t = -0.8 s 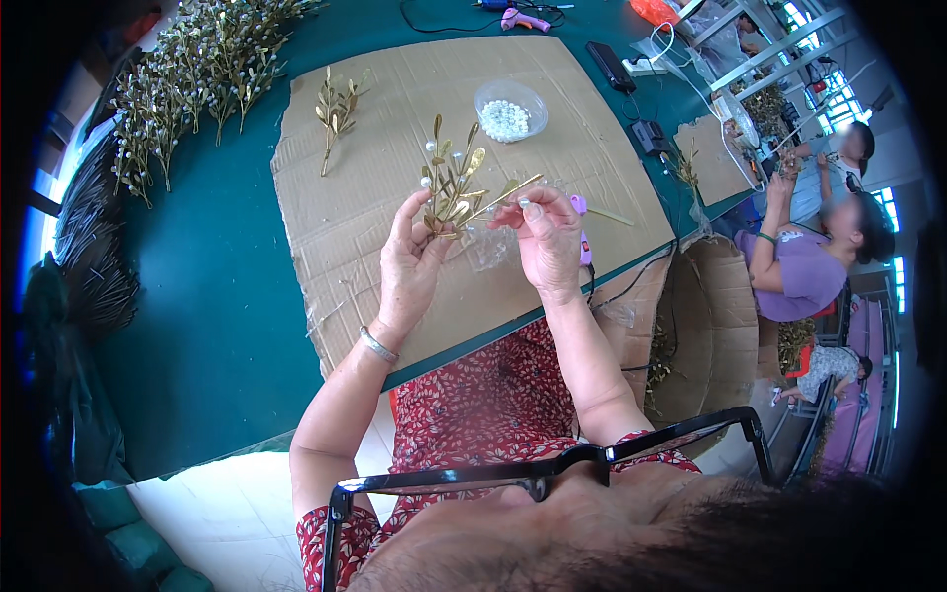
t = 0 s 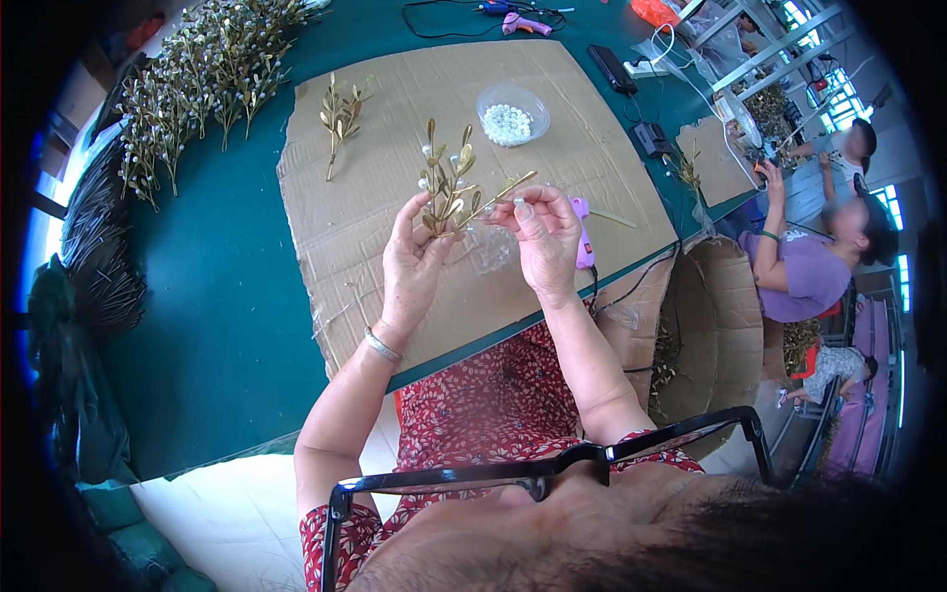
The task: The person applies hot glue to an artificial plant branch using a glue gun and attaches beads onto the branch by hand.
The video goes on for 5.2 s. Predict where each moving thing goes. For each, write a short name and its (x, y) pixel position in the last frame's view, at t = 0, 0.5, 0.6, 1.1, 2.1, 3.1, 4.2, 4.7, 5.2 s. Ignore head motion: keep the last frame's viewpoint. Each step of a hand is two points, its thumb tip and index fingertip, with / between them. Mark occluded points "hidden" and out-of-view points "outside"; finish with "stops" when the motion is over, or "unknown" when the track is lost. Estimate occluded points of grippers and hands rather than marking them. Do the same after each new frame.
gold artificial branch with white beads: (450, 195) (445, 196) (445, 197) (442, 197) (440, 196) (419, 168) (439, 186) (460, 191) (459, 191)
pink hot glue gun: (582, 222) (582, 222) (582, 222) (582, 222) (582, 222) (563, 212) (556, 268) (551, 262) (547, 259)
small white bead: (519, 201) (511, 205) (511, 206) (508, 205) (491, 205) hidden hidden hidden hidden
left hand: (448, 237)/(425, 194) (448, 237)/(421, 198) (445, 240)/(422, 198) (442, 240)/(421, 197) (444, 237)/(424, 195) (412, 215)/(391, 178) (435, 223)/(431, 209) (449, 229)/(445, 215) (450, 229)/(445, 215)
right hand: (522, 207)/(519, 197) (506, 216)/(510, 201) (506, 215)/(511, 202) (501, 214)/(506, 203) (487, 216)/(493, 204) (573, 239)/(579, 226) (544, 292)/(538, 286) (542, 288)/(536, 283) (541, 285)/(536, 280)

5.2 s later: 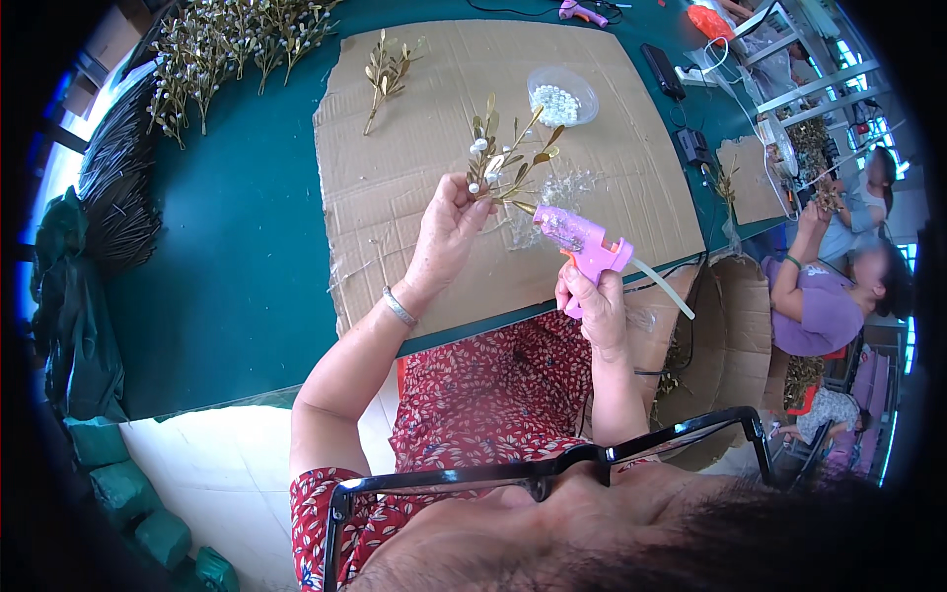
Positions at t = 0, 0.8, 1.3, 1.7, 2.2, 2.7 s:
gold artificial branch with white beads: (500, 163) (500, 163) (501, 162) (451, 146) stops
pink hot glue gun: (584, 244) (581, 242) (583, 243) (628, 200) (600, 200) (600, 200)
left hand: (486, 200)/(483, 185) (484, 200)/(482, 184) (484, 200)/(482, 184) (452, 181)/(449, 171) (454, 181)/(452, 171) (447, 183)/(444, 176)
right hand: (569, 270)/(564, 265) (567, 267)/(561, 265) (568, 271)/(562, 264) (625, 220)/(620, 211) (620, 183)/(624, 180) (536, 101)/(536, 97)

